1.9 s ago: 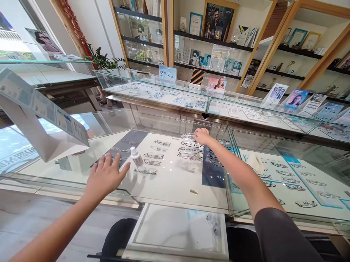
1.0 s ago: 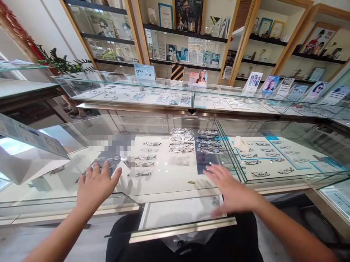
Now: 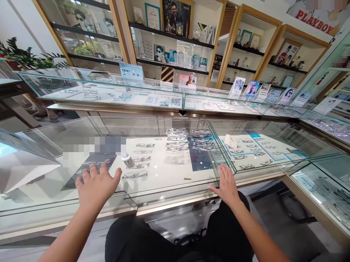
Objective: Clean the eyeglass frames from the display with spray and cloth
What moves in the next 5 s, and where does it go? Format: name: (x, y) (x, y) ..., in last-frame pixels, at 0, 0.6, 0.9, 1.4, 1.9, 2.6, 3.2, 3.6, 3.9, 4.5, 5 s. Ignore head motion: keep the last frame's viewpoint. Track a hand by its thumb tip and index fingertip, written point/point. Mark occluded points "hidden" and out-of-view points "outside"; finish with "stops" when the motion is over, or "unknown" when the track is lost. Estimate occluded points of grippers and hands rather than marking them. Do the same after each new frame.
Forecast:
cream cleaning cloth: (231, 142) (231, 142) (230, 139) (235, 147) (179, 171) (140, 159) stops
thin metal eyeglasses with tag: hidden hidden hidden hidden hidden (207, 145) (187, 125) (179, 129) (179, 128) (182, 129) (188, 125)
left hand: (119, 167)/(104, 164) (120, 166)/(104, 163) (120, 166)/(104, 163) (114, 169)/(103, 161) (184, 165)/(181, 159) (173, 146)/(171, 142) (182, 125)/(182, 130) (179, 130)/(178, 133) (180, 130)/(178, 133) (175, 129)/(174, 129) (163, 123)/(170, 125)
right hand: (208, 186)/(217, 166) (223, 151)/(226, 148) (224, 148)/(228, 145) (230, 148)/(239, 136) (187, 170)/(184, 159) (206, 145)/(206, 151) (192, 127)/(186, 128) (183, 132)/(178, 131) (184, 130)/(182, 131) (187, 130)/(189, 133) (191, 127)/(192, 130)

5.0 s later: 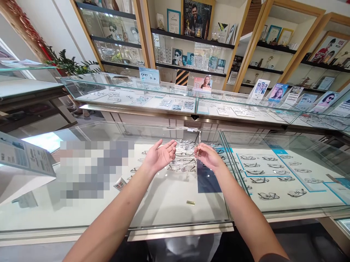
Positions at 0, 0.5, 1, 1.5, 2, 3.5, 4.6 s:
small white spray bottle: (120, 184) (120, 184) (120, 184) (120, 184) (120, 184) (163, 149) (179, 149)
thin metal eyeglasses with tag: (196, 144) (187, 144) (187, 140) (179, 147) (178, 149) (209, 137) (190, 147)
left hand: (167, 139)/(174, 142) (188, 154)/(187, 159) (182, 150)/(180, 153) (170, 143)/(175, 143) (171, 147)/(174, 148) (158, 140)/(167, 149) (181, 145)/(183, 151)
right hand: (199, 147)/(201, 150) (191, 152)/(192, 154) (194, 150)/(194, 151) (187, 158)/(185, 160) (183, 163)/(182, 165) (204, 146)/(203, 146) (190, 155)/(189, 156)

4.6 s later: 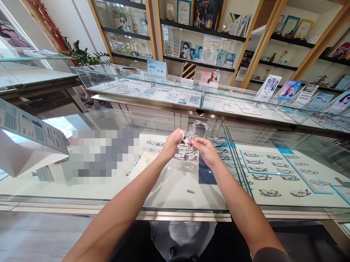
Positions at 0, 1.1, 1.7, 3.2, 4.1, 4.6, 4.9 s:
small white spray bottle: (180, 136) (144, 127) (142, 132) stops
cream cleaning cloth: (142, 164) (142, 164) (142, 164) (136, 172) (189, 133) (185, 132) (189, 135)
thin metal eyeglasses with tag: (192, 135) (213, 128) (212, 129) (209, 130) (199, 132) (194, 134) (192, 134)
left hand: (183, 132)/(185, 139) (149, 129)/(148, 128) (149, 136)/(144, 133) (135, 156)/(131, 160) (190, 130)/(181, 131) (187, 132)/(177, 135) (190, 135)/(187, 138)
right hand: (191, 142)/(190, 144) (214, 132)/(213, 132) (213, 133)/(212, 133) (210, 135)/(209, 136) (199, 137)/(196, 139) (193, 141)/(191, 143) (191, 142)/(189, 144)

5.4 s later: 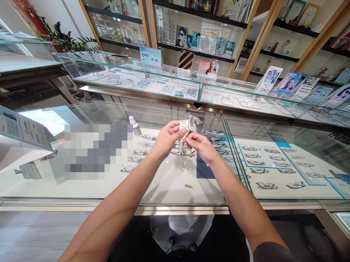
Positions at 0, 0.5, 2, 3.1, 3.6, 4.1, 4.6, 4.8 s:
thin metal eyeglasses with tag: (187, 131) (186, 133) (186, 133) (188, 133) (184, 139) stops
left hand: (188, 129)/(184, 126) (188, 129)/(189, 131) (190, 136)/(189, 129) (192, 135)/(188, 129) (184, 124)/(182, 135) (182, 123)/(184, 129) (182, 124)/(179, 130) (185, 126)/(181, 126)
right hand: (186, 139)/(187, 143) (187, 139)/(185, 143) (189, 138)/(187, 141) (190, 138)/(188, 138) (181, 146)/(182, 143) (185, 142)/(183, 143) stops

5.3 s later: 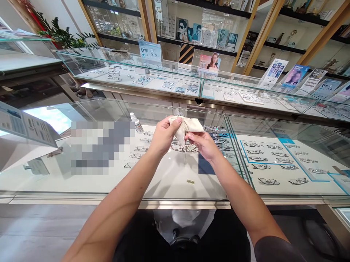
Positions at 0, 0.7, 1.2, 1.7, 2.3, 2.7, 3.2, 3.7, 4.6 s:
left hand: (182, 119)/(182, 123) (186, 125)/(187, 124) (186, 124)/(184, 125) (190, 126)/(185, 124) (182, 120)/(184, 127) (190, 127)/(188, 123) (190, 126)/(187, 123) (192, 130)/(189, 126) (184, 120)/(184, 125)
right hand: (187, 135)/(185, 137) (190, 134)/(188, 138) (190, 135)/(188, 139) (189, 134)/(187, 138) (188, 135)/(186, 140) (191, 130)/(189, 134) (193, 129)/(193, 131) (193, 128)/(194, 130) (190, 130)/(192, 133)

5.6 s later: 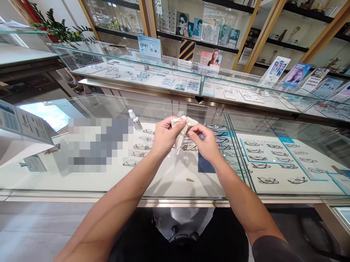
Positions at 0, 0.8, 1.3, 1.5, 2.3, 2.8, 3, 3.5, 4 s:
cream cleaning cloth: (183, 129) (182, 131) (177, 141) (180, 141) stops
thin metal eyeglasses with tag: (187, 128) (192, 121) (192, 121) stops
left hand: (187, 121)/(184, 125) (188, 122)/(185, 122) (187, 128)/(185, 128) (193, 127)/(189, 127) (192, 126)/(187, 125) (191, 128)/(185, 128) (190, 127)/(185, 128) (194, 129)/(187, 130) (193, 129)/(186, 129)
right hand: (188, 132)/(190, 137) (198, 124)/(198, 127) (199, 123)/(198, 127) (197, 124)/(197, 127) (194, 125)/(195, 129) (193, 127)/(194, 131) (192, 128)/(194, 131) stops

